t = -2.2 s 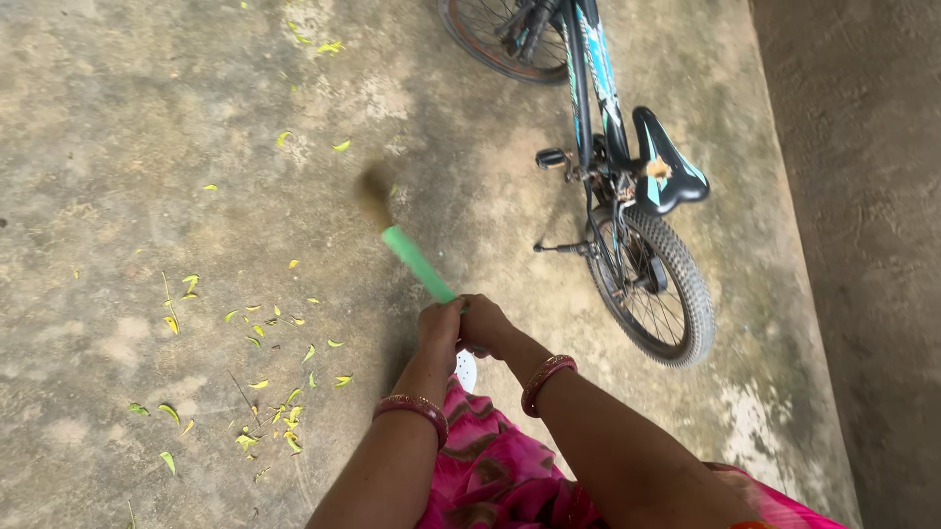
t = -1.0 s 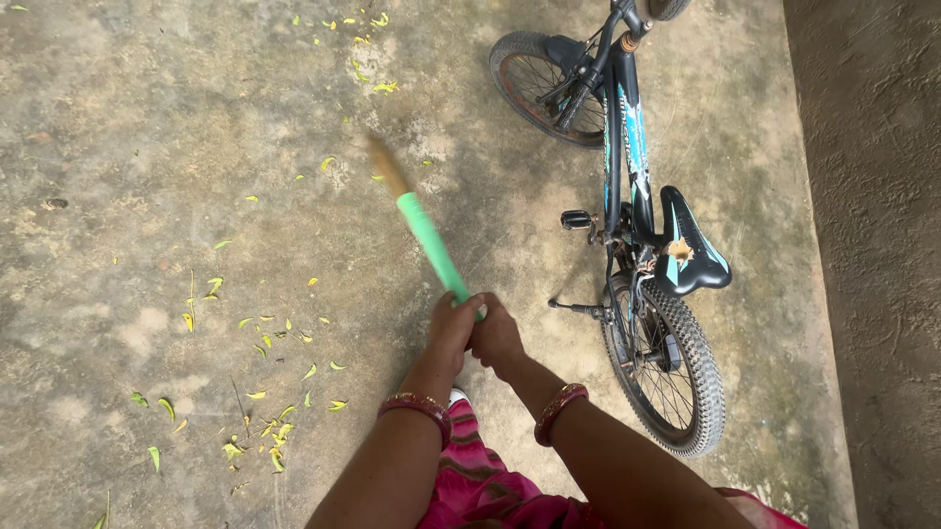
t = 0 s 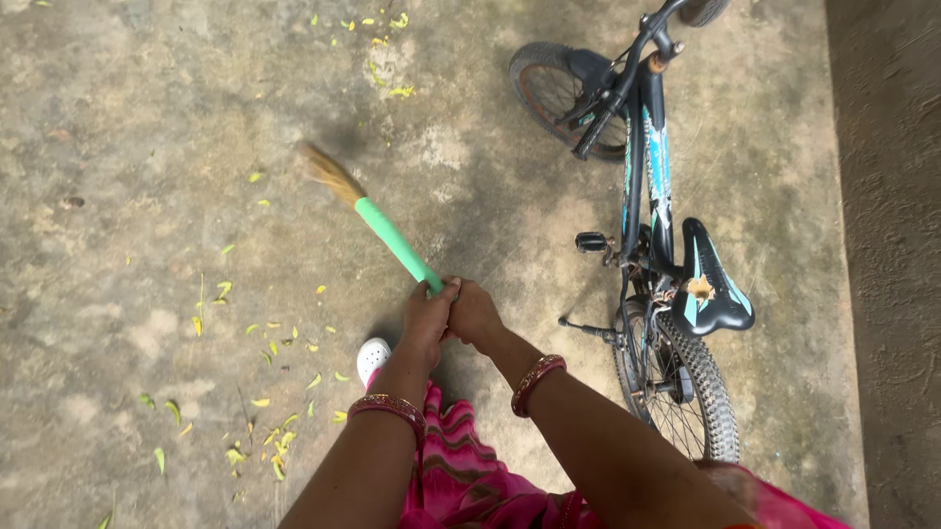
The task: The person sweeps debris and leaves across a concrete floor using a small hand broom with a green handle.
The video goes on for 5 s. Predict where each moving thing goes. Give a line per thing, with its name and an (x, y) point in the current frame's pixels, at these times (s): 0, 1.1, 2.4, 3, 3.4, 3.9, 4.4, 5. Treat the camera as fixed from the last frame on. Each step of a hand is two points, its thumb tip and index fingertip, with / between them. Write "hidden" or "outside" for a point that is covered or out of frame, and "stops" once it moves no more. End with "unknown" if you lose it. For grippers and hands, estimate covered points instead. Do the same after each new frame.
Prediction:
hand broom with green handle: (375, 220) (332, 177) (385, 71) outside (453, 30) outside outside outside
left hand: (454, 282)/(446, 283) (409, 204)/(407, 226) (432, 102)/(436, 124) (462, 44)/(461, 63) (479, 42)/(478, 70) (419, 49)/(411, 67) (430, 30)/(434, 35) (403, 23)/(406, 43)
right hand: (441, 300)/(440, 280) (400, 246)/(405, 237) (420, 134)/(418, 128) (446, 78)/(446, 77) (459, 75)/(455, 89) (412, 68)/(406, 71) (412, 17)/(426, 16) (381, 27)/(387, 32)

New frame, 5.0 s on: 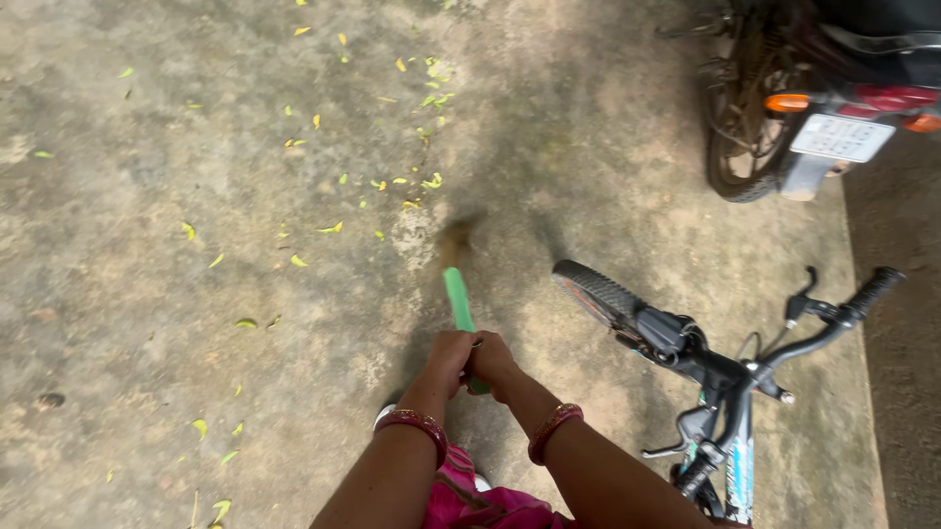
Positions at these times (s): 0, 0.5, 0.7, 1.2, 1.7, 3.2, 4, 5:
hand broom with green handle: (457, 291) (383, 239) (435, 226) (419, 232) (418, 163) (507, 113) (369, 70) (337, 43)
left hand: (478, 336)/(476, 343) (449, 309)/(434, 310) (476, 297)/(461, 297) (446, 273)/(451, 285) (465, 227)/(448, 231) (518, 153)/(513, 166) (431, 120)/(414, 133) (411, 85)/(411, 98)
right hand: (458, 355)/(461, 349) (438, 343)/(447, 322) (452, 331)/(464, 318) (431, 289)/(430, 295) (448, 251)/(452, 236) (515, 166)/(503, 174) (428, 137)/(429, 127) (405, 96)/(399, 95)

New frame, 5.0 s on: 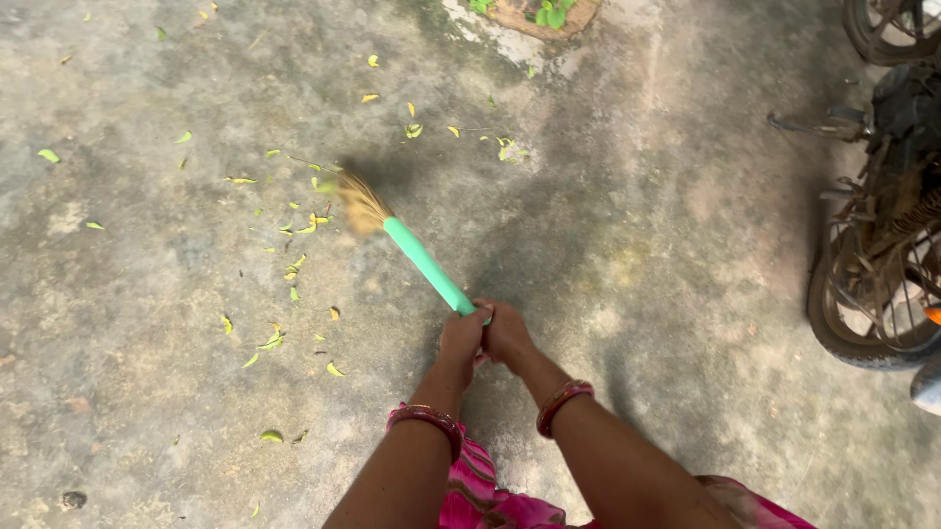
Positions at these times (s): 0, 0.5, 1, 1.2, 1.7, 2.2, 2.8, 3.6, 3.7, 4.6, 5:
hand broom with green handle: (406, 242) (501, 189) (527, 191) (465, 174) (503, 99) (534, 128) (437, 107) (509, 77) (474, 71) (490, 3) (495, 8)
left hand: (486, 308)/(483, 311) (527, 275)/(519, 272) (552, 239)/(549, 245) (525, 222)/(527, 239) (554, 168)/(542, 176) (568, 162)/(560, 172) (516, 148)/(503, 160) (531, 101)/(529, 115) (503, 101)/(501, 118) (489, 42)/(478, 64) (509, 16)/(511, 36)
right hand: (477, 317)/(470, 303) (517, 274)/(507, 269) (541, 249)/(532, 254) (516, 231)/(509, 238) (545, 176)/(528, 181) (552, 177)/(545, 184) (510, 159)/(494, 163) (523, 131)/(517, 139) (498, 128)/(492, 135) (497, 77)/(488, 83) (509, 56)/(503, 64)

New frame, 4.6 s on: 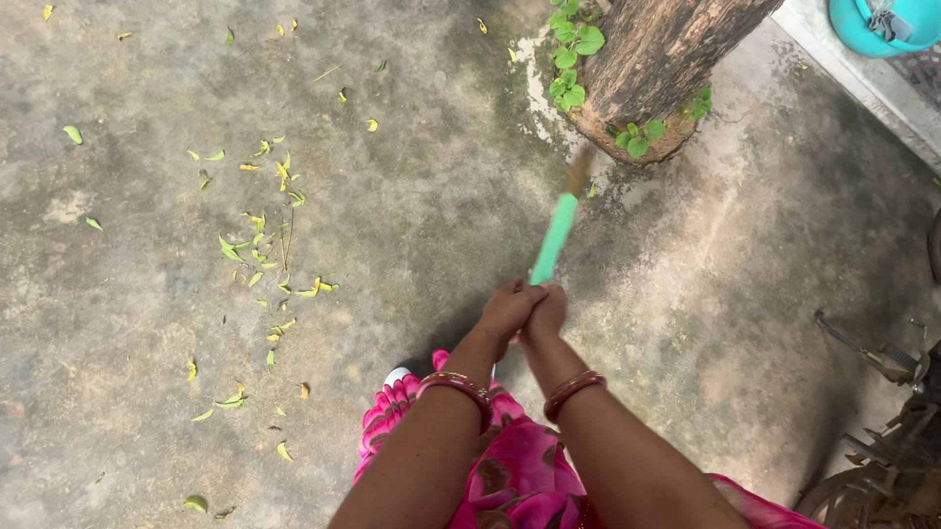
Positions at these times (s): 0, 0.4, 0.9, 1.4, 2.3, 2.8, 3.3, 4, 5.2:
hand broom with green handle: (562, 219) (566, 217) (402, 164) (388, 195) (342, 398) (384, 424) (432, 337) (356, 233) (332, 179)
left hand: (542, 287)/(525, 281) (576, 260)/(571, 265) (480, 193)/(481, 203) (420, 220)/(431, 226) (388, 358)/(393, 343) (460, 326)/(440, 334) (456, 220)/(458, 226) (419, 133)/(422, 141) (412, 104)/(414, 119)
right hand: (543, 285)/(531, 284) (565, 259)/(555, 263) (472, 204)/(470, 215) (417, 236)/(417, 250) (362, 355)/(375, 372) (484, 335)/(454, 318) (503, 252)/(479, 244) (442, 155)/(428, 164) (421, 131)/(409, 131)

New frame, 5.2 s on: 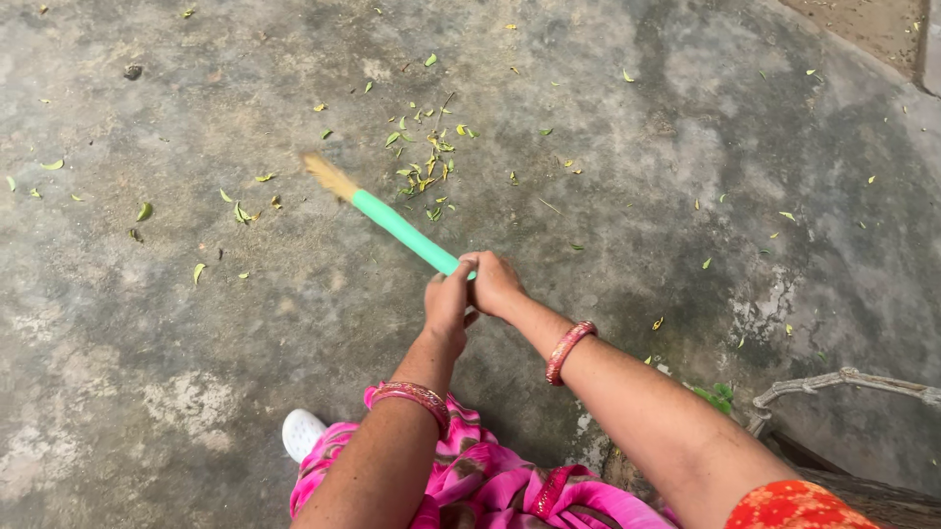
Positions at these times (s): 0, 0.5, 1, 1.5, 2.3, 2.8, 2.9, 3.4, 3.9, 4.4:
hand broom with green handle: (381, 215) (249, 269) (302, 237) (193, 216) (209, 191) (48, 242) (37, 250) (197, 136) (63, 112) outside
left hand: (469, 259)/(469, 268) (365, 265)/(363, 295) (371, 270)/(368, 285) (300, 271)/(284, 282) (234, 254)/(259, 261) (164, 262)/(170, 279) (150, 261)/(166, 275) (222, 181)/(223, 194) (178, 161)/(181, 174) (64, 189)/(85, 208)
right hand: (460, 278)/(459, 268) (362, 305)/(373, 308) (369, 299)/(379, 296) (306, 288)/(310, 291) (254, 260)/(253, 271) (175, 273)/(184, 275) (170, 271)/(178, 276) (247, 201)/(244, 215) (193, 168)/(192, 190) (95, 206)/(105, 226)

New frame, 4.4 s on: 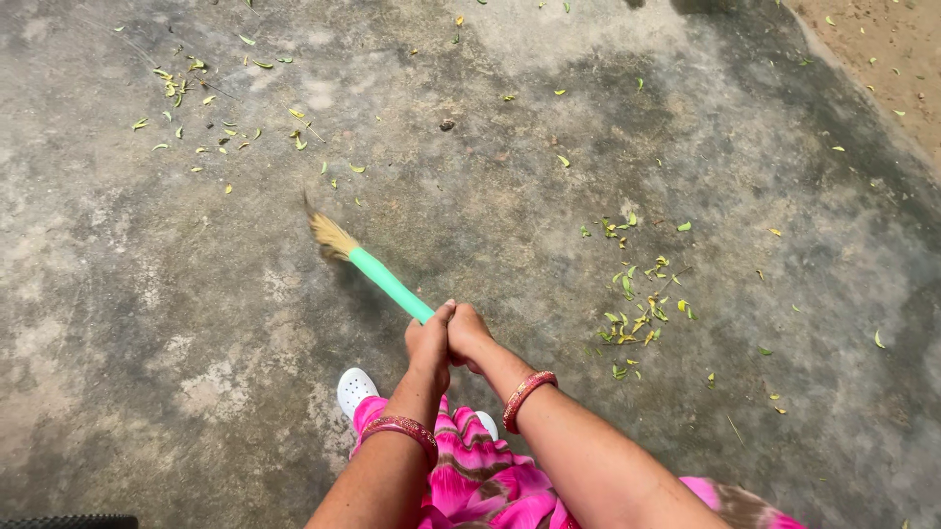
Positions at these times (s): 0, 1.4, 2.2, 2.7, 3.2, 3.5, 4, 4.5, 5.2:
hand broom with green handle: (370, 267) (200, 222) (364, 147) (208, 133) (176, 127) (285, 100) (458, 104) (391, 49) (94, 47)
left hand: (450, 302)/(445, 313) (276, 244)/(281, 260) (361, 208)/(369, 216) (276, 196)/(276, 201) (235, 154)/(246, 170) (313, 130)/(318, 145) (434, 131)/(429, 147) (391, 114)/(399, 128) (185, 96)/(172, 109)
right hand: (449, 312)/(444, 329) (275, 258)/(278, 265) (377, 222)/(367, 229) (274, 203)/(276, 208) (240, 173)/(246, 185) (320, 168)/(319, 176) (441, 167)/(436, 169) (396, 122)/(382, 126) (175, 125)/(192, 128)

